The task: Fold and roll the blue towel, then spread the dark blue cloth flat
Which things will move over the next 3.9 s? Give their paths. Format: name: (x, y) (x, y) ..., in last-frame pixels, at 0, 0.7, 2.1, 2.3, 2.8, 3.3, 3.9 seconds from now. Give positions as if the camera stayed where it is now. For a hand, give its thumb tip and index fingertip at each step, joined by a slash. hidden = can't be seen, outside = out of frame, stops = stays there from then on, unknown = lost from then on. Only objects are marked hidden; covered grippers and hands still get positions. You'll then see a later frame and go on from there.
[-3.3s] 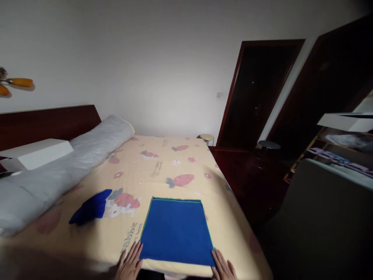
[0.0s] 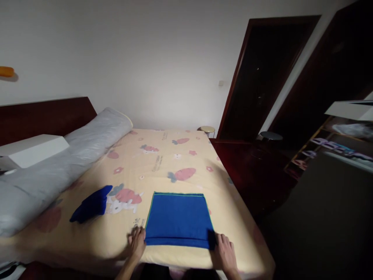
left hand: (142, 241)/(147, 235) (154, 237)/(148, 235) (151, 253)/(155, 239) (150, 254)/(153, 239) (158, 254)/(158, 237) (186, 266)/(189, 246) (147, 255)/(156, 244)
right hand: (218, 245)/(213, 237) (180, 261)/(178, 243) (216, 248)/(217, 248) (217, 243)/(218, 242) (220, 248)/(214, 241) (197, 255)/(193, 242) (213, 256)/(207, 244)

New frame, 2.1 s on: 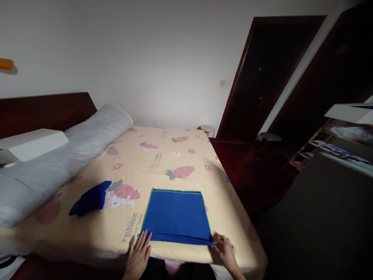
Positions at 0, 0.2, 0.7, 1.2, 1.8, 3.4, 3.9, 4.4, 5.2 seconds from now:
left hand: (148, 247)/(152, 233) (147, 247)/(150, 234) (155, 248)/(156, 231) (182, 259)/(185, 241) (144, 249)/(153, 238) (143, 228)/(143, 225) (168, 235)/(169, 229) (158, 233)/(163, 227) (148, 230)/(153, 223)
right hand: (212, 243)/(213, 244) (213, 238)/(214, 238) (215, 243)/(210, 237) (193, 250)/(189, 237) (208, 251)/(202, 240) (213, 234)/(209, 225) (177, 237)/(175, 227) (186, 237)/(183, 229) (201, 235)/(201, 226)

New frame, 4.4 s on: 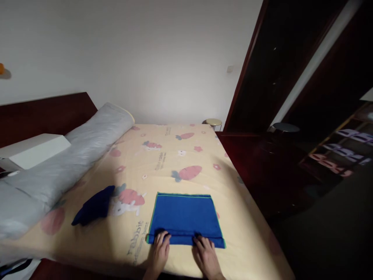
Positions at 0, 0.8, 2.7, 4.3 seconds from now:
left hand: (166, 243)/(171, 236) (155, 239)/(159, 231) (145, 225)/(146, 216) (147, 246)/(158, 232)
right hand: (197, 248)/(194, 239) (214, 246)/(213, 235) (229, 240)/(226, 229) (221, 252)/(212, 237)

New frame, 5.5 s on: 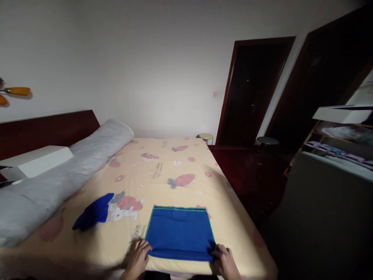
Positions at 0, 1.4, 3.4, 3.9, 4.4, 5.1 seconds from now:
left hand: (144, 256)/(152, 253) (152, 247)/(159, 233) unknown
right hand: (218, 262)/(209, 257) (200, 254)/(197, 241) unknown

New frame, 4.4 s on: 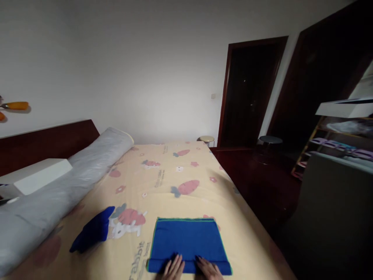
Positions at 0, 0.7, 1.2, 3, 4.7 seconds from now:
left hand: (179, 275)/(186, 262) (150, 271)/(161, 260) (149, 257)/(153, 252) (160, 244)/(162, 236) (162, 262)/(170, 251)
right hand: (200, 275)/(195, 264) (228, 274)/(217, 261) (228, 258)/(224, 255) (217, 247)/(215, 239) (218, 262)/(210, 249)

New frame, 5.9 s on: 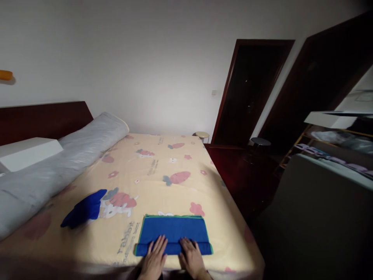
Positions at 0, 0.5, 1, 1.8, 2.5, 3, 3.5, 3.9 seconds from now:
left hand: (162, 255)/(168, 240) (138, 262)/(149, 248) (138, 247)/(144, 242) (156, 238)/(160, 230) (144, 228)/(146, 217) (160, 235)/(162, 224) (163, 233)/(165, 223) (149, 249)/(158, 237)
right hand: (180, 255)/(178, 242) (209, 261)/(199, 247) (207, 245)/(201, 242) (190, 239)/(189, 229) (199, 232)/(198, 224) (199, 228)/(198, 227) (187, 229)/(187, 223) (201, 248)/(196, 237)

